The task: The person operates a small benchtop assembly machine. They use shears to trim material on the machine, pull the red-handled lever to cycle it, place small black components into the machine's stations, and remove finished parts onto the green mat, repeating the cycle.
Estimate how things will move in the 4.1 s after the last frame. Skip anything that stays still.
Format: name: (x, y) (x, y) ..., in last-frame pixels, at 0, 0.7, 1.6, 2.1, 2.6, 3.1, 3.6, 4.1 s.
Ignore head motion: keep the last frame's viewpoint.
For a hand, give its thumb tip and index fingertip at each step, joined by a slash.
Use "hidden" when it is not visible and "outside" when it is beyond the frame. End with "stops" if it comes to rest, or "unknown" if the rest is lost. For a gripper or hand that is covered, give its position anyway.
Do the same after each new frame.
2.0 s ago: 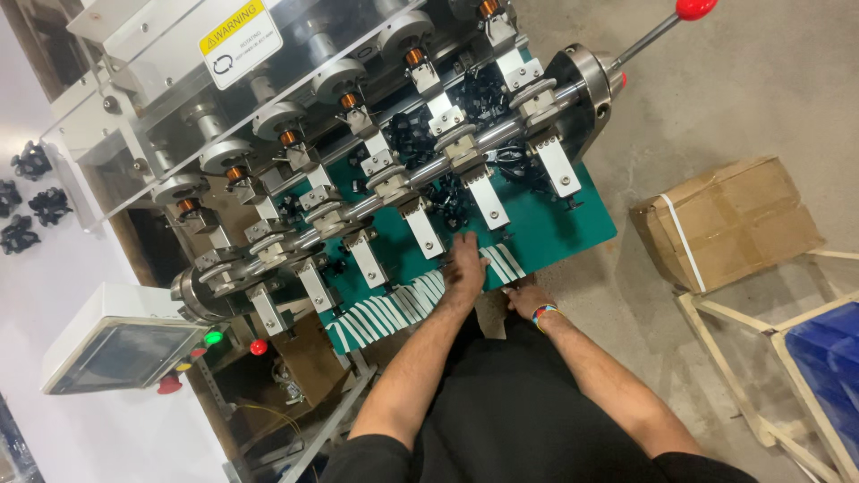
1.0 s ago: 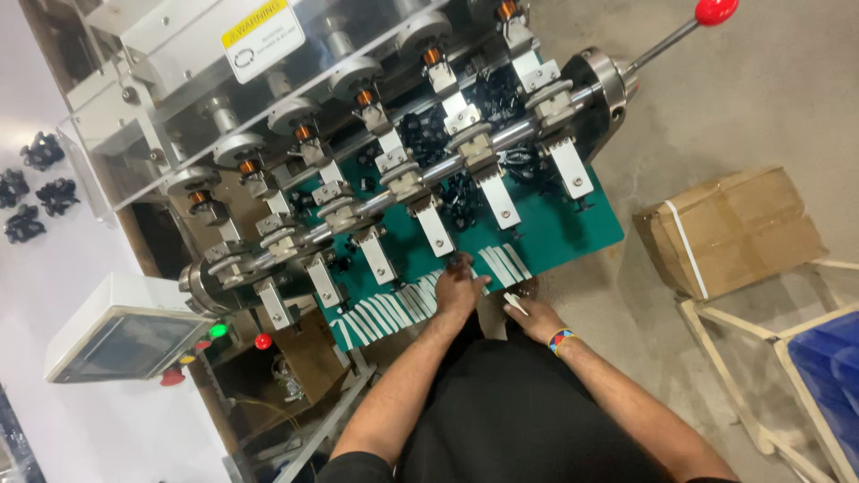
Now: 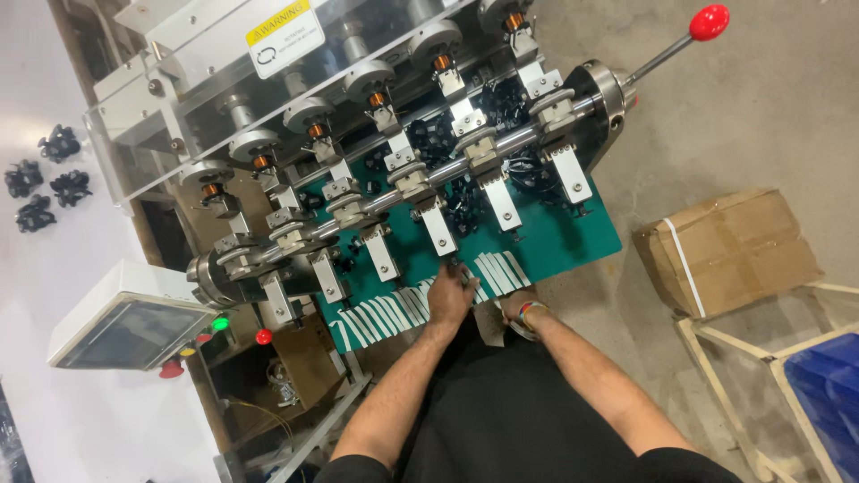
masking tape roll: (530, 314) (510, 320) (545, 296) (381, 279) (334, 256) (348, 250) (334, 271) (334, 271)
left hand: (484, 274)/(467, 262) (479, 265)/(474, 265) (412, 395)/(400, 403) (418, 397)/(417, 390) (393, 416)/(397, 418) (374, 386)/(379, 386) (376, 381)/(383, 381) (406, 362)/(410, 377)
right hand: (483, 291)/(495, 318) (492, 297)/(485, 320) (530, 319)/(534, 308) (397, 296)/(377, 292) (330, 276)/(327, 270) (358, 262)/(341, 247) (355, 293)/(335, 279) (535, 327)/(542, 316)

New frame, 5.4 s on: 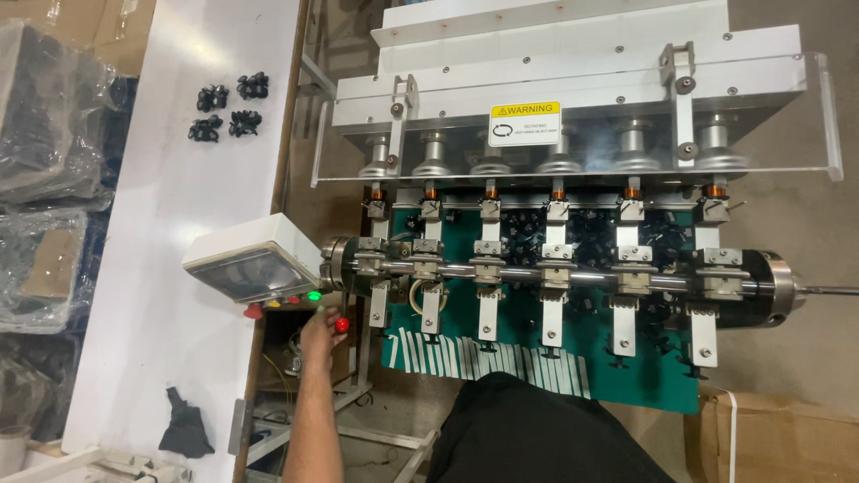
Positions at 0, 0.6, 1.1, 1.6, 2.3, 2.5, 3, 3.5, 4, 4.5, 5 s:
left hand: (323, 290)/(342, 290) (344, 278)/(367, 293) (345, 288)/(367, 298) (351, 291)/(370, 298) (307, 289)/(348, 279) (304, 291)/(352, 284) (470, 388)/(465, 406) (452, 394)/(454, 408) (454, 400)/(456, 405) (433, 385)/(437, 390) (417, 404)/(415, 413)
right hand: (756, 288)/(746, 296) (563, 238)/(565, 241) (491, 236)/(495, 234) (532, 249)/(532, 243) (790, 282)/(786, 269) (779, 287)/(779, 272) (622, 318)/(629, 297) (626, 278)/(628, 263) (628, 296)/(638, 285) (511, 387)/(515, 360) (501, 393)/(510, 367)

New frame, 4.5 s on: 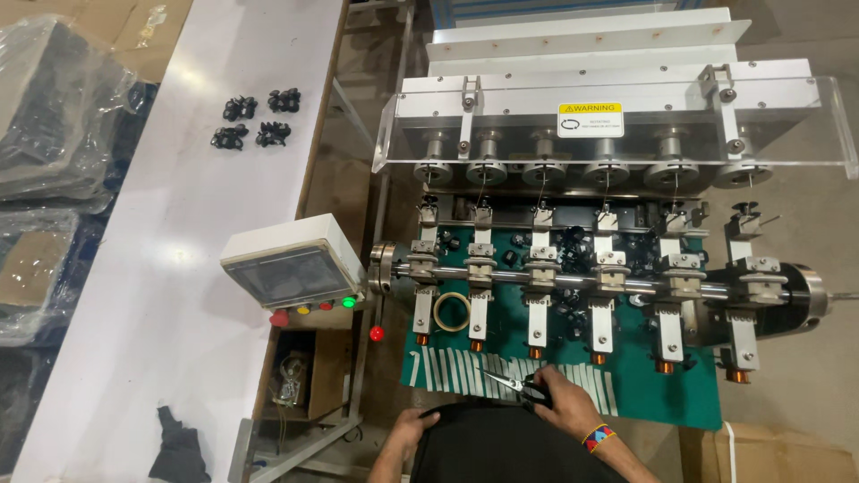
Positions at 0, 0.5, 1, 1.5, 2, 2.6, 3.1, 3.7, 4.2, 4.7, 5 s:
black-handled shears: (521, 386) (523, 395) (514, 398) (509, 398) (543, 399) (698, 427) outside (781, 274) outside (813, 313) (700, 281)
left hand: (448, 405)/(450, 412) (426, 428)/(423, 439) (426, 417)/(420, 429) (444, 418)/(442, 422) (458, 420)/(454, 425) (596, 401)/(595, 413) (708, 259)/(696, 258) (708, 254)/(689, 255) (723, 254)/(718, 251) (712, 238)/(691, 238) (644, 250)/(627, 255)
right hand: (533, 404)/(537, 376) (524, 410)/(531, 384) (512, 413)/(519, 386) (511, 416)/(517, 391) (547, 419)/(552, 396) (719, 445)/(708, 420) outside (792, 289)/(773, 251) outside outside/(836, 300) (718, 300)/(709, 260)

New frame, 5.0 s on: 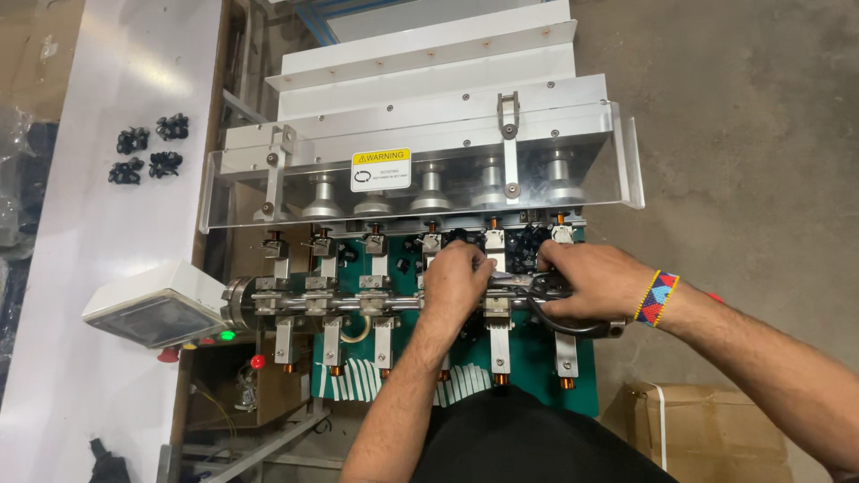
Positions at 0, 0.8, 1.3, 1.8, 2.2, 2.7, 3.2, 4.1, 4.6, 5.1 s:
black-handled shears: (534, 288) (575, 333) (471, 295) (523, 356) (516, 401) (579, 431) (534, 359) (447, 320) (436, 347) (359, 286)
left hand: (493, 258)/(481, 263) (503, 257)/(497, 253) (422, 241)/(417, 241) (457, 254)/(455, 252) (561, 271)/(559, 252) (596, 253)/(594, 247) (396, 231)/(394, 231) (379, 256)/(376, 253) (407, 260)/(401, 252) (335, 251)/(331, 252)
right hand: (546, 308)/(546, 265) (587, 358)/(582, 311) (486, 313)/(486, 279) (540, 380)/(528, 334) (543, 423)/(523, 378) (603, 454)/(583, 406) (546, 401)/(533, 330) (458, 341)/(456, 303) (448, 369)/(436, 324) (369, 301)/(375, 266)

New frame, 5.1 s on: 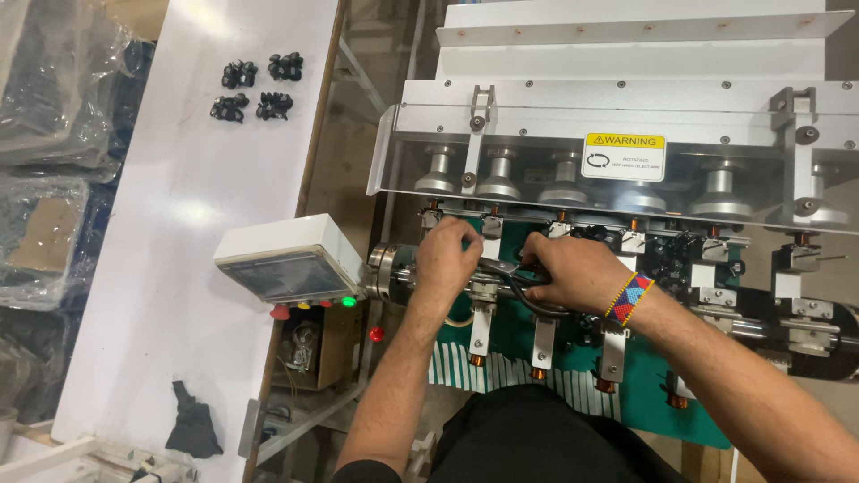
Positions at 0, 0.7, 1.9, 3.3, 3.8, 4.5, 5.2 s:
black-handled shears: (513, 278) (547, 339) (587, 438) hidden hidden hidden hidden
left hand: (484, 233)/(476, 234) (522, 249)/(512, 245) (460, 235)/(458, 231) (599, 230)/(592, 230) (621, 218)/(612, 219) (737, 384)/(740, 372) (721, 405)/(720, 410)
right hand: (527, 297)/(532, 258) (562, 366)/(554, 318) (593, 455)/(593, 433) (704, 469)/(697, 454) (692, 468)/(686, 456) (702, 466)/(697, 448) (727, 390)/(692, 388)

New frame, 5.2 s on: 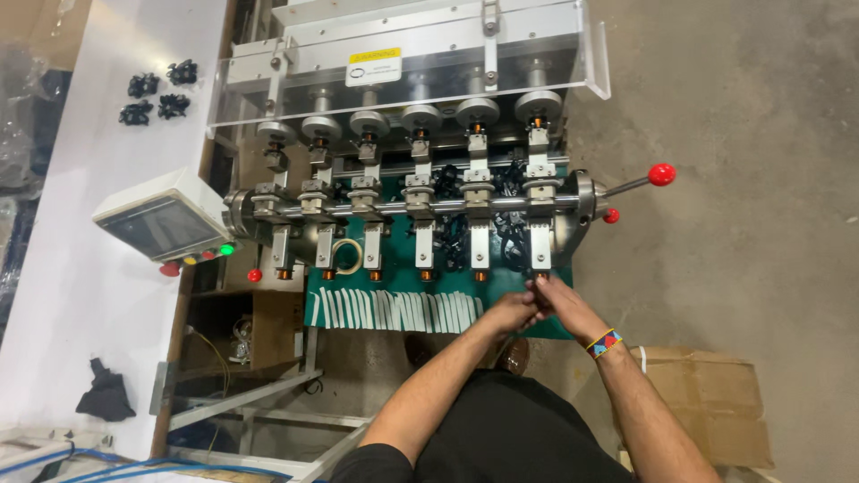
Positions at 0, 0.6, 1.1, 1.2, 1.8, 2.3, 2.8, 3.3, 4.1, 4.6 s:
copper-wound black bobbin: (540, 280) (443, 332) (395, 337) (405, 355) (427, 305) (416, 320) (414, 319) (395, 330) (485, 328) (503, 301)
white tape strip: (479, 309) (479, 309) (479, 309) (479, 309) (479, 309) (456, 306) (433, 324) (408, 330) hidden hidden
left hand: (555, 298)/(558, 304) (443, 349)/(453, 322) (401, 344)/(419, 330) (413, 360)/(425, 344) (432, 315)/(435, 300) (431, 333)/(422, 310) (428, 332)/(430, 307) (400, 329)/(418, 324) (462, 330)/(466, 298) (445, 295)/(447, 297)
right hand: (537, 273)/(520, 282) (469, 320)/(469, 352) (424, 346)/(428, 352) (428, 336)/(430, 337) (446, 341)/(444, 342) (450, 321)/(450, 317) (442, 332)/(452, 307) (420, 331)/(417, 324) (477, 325)/(487, 317) (501, 313)/(507, 301)

